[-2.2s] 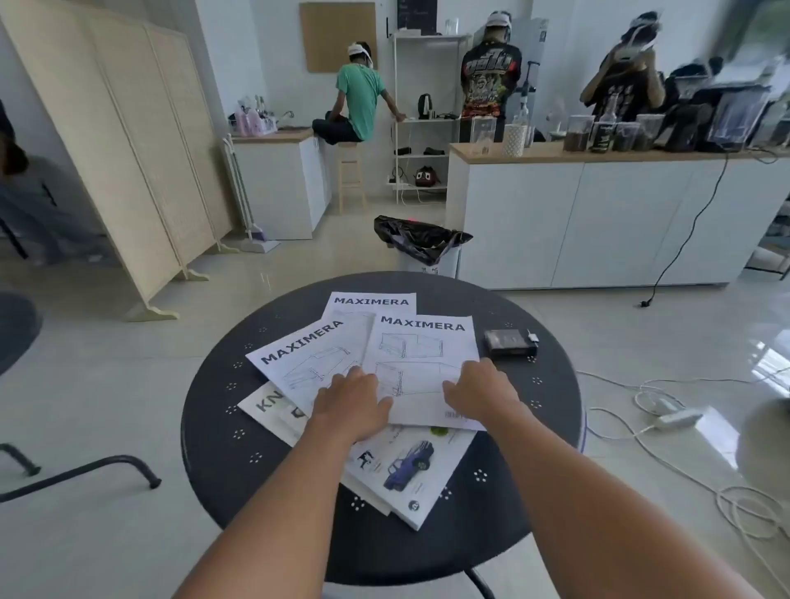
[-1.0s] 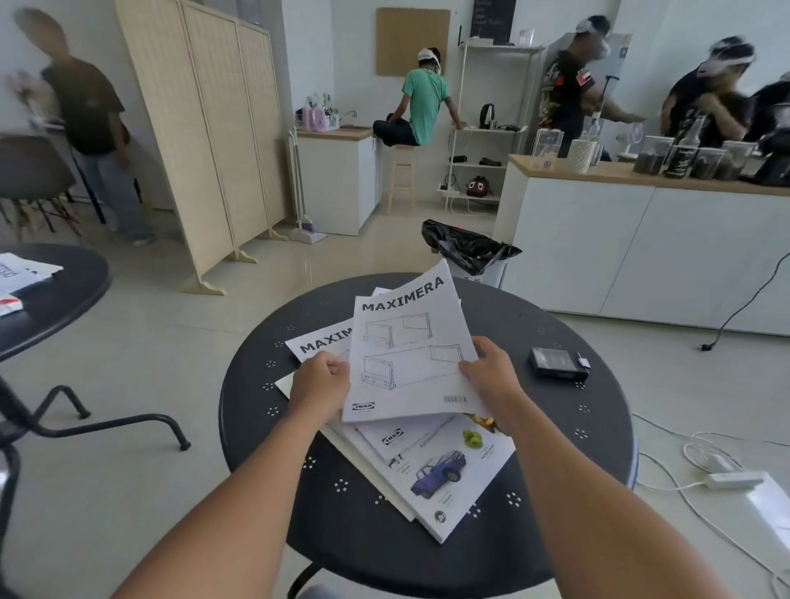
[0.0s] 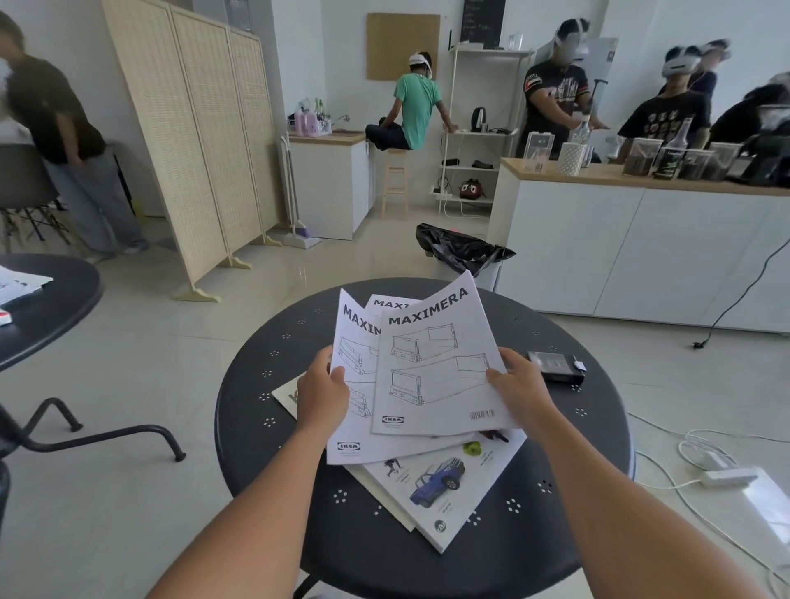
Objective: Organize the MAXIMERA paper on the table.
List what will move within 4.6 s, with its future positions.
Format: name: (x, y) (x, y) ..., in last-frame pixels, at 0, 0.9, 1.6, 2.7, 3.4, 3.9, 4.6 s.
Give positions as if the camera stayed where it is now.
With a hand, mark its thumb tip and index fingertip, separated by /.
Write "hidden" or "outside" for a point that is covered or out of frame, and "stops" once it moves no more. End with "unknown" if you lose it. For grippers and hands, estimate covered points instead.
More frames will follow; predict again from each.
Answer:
white MAXIMERA manual: (438, 364) (419, 321) (435, 315) (434, 337) (436, 361) (434, 362) (441, 347)
left hand: (334, 368)/(341, 352) (375, 342)/(375, 312) (377, 345)/(389, 321) (375, 362)/(393, 337) (369, 353)/(351, 346) (362, 359)/(357, 348) (343, 363)/(361, 339)
right hand: (491, 371)/(481, 351) (469, 349)/(472, 343) (490, 340)/(487, 324) (488, 345)/(479, 334) (487, 363)/(477, 357) (485, 364)/(477, 357) (496, 351)/(487, 343)

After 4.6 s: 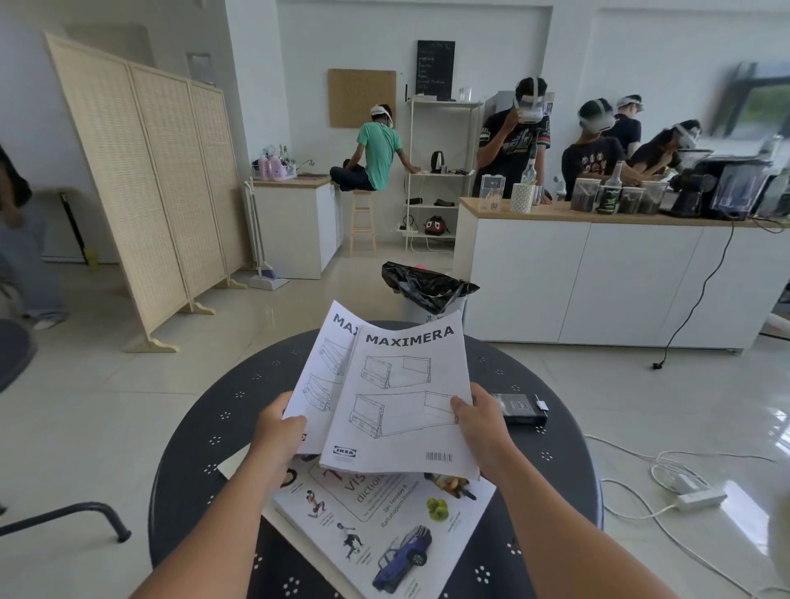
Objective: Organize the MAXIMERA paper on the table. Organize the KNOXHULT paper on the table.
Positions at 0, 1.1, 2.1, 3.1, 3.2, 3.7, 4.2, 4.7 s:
white MAXIMERA manual: (401, 399) (391, 417) (381, 378) (395, 443) (395, 444) (395, 443) (394, 450) (417, 459)
off-white KNOXHULT manual: (241, 469) (241, 469) (241, 469) (279, 445) (282, 441) (264, 419) (228, 416) (312, 372)
left hand: (297, 425)/(316, 397) (333, 445)/(335, 420) (314, 411)/(325, 401) (261, 468)/(270, 458) (264, 460)/(274, 448) (232, 421)/(247, 419) (215, 438)/(218, 422) (274, 362)/(278, 352)
right hand: (456, 399)/(447, 392) (447, 411)/(451, 391) (437, 397)/(426, 378) (448, 447)/(436, 433) (449, 447)/(437, 433) (448, 452)/(435, 437) (447, 455)/(435, 441) (444, 453)/(431, 443)

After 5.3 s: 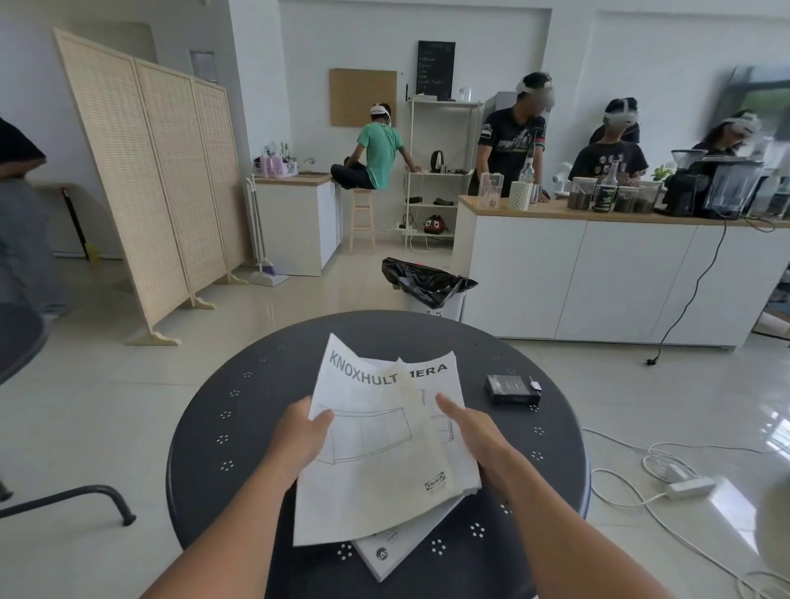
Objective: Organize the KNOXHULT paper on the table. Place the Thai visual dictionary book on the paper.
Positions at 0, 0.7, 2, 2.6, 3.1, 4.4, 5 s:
off-white KNOXHULT manual: (370, 445) (387, 421) (374, 345) (385, 358) (380, 358) (419, 429) (404, 422)
Thai visual dictionary book: (395, 543) (395, 543) (395, 543) (395, 543) (395, 543) (336, 471) (321, 446)
left hand: (326, 409)/(336, 400) (346, 392)/(354, 386) (336, 340)/(330, 336) (351, 366)/(340, 355) (344, 380)/(336, 363) (320, 442)/(310, 437) (313, 414)/(318, 403)
right hand: (437, 403)/(429, 420) (450, 380)/(420, 404) (433, 365)/(426, 344) (430, 382)/(422, 356) (430, 385)/(423, 361) (470, 437)/(457, 423) (457, 433)/(446, 419)

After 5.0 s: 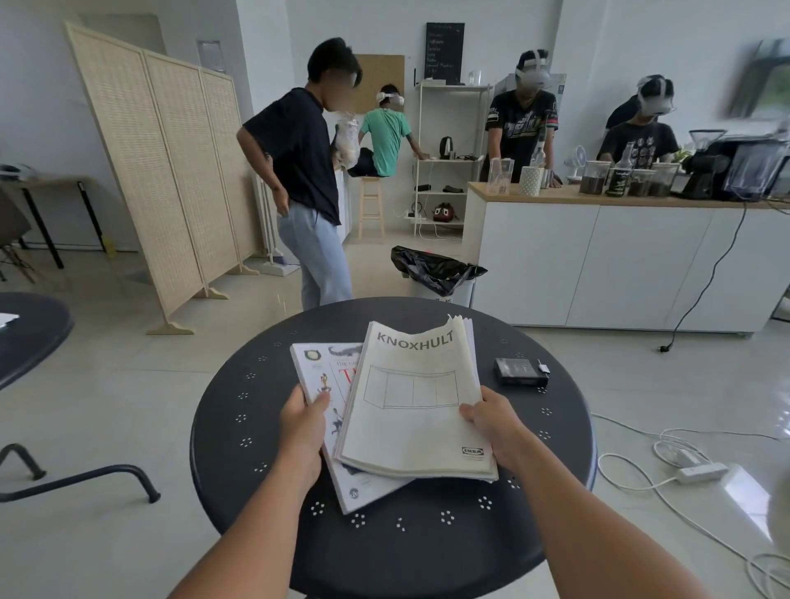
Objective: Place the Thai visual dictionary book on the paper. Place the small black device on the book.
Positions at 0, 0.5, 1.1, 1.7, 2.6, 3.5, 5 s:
off-white KNOXHULT manual: (413, 401) (422, 408) (420, 413) (476, 441) (422, 272) (409, 265) (354, 338)
Thai visual dictionary book: (336, 414) (301, 351) (323, 332) (391, 423) (398, 368) (398, 365) (354, 397)
left hand: (326, 394)/(331, 384) (272, 332)/(270, 318) (272, 328)/(274, 315) (341, 384)/(344, 381) (361, 357)/(351, 338) (354, 385)/(351, 363) (305, 396)/(295, 400)
right hand: (465, 413)/(454, 399) (469, 418)/(457, 406) (468, 417)/(454, 403) (434, 418)/(444, 412) (448, 384)/(450, 358) (441, 366)/(448, 352) (398, 384)/(402, 380)

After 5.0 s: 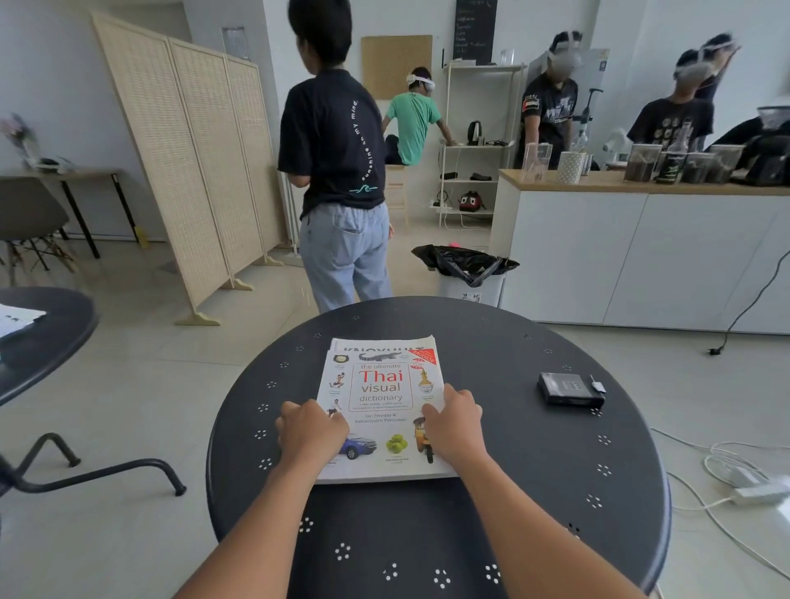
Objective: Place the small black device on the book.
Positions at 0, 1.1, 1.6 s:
small black device: (571, 390) (513, 394) (463, 401)
left hand: (330, 411)/(319, 414) (400, 424)/(385, 396) (401, 424)/(385, 395)
right hand: (431, 400)/(435, 394) (508, 409)/(503, 410) (469, 426)/(455, 408)

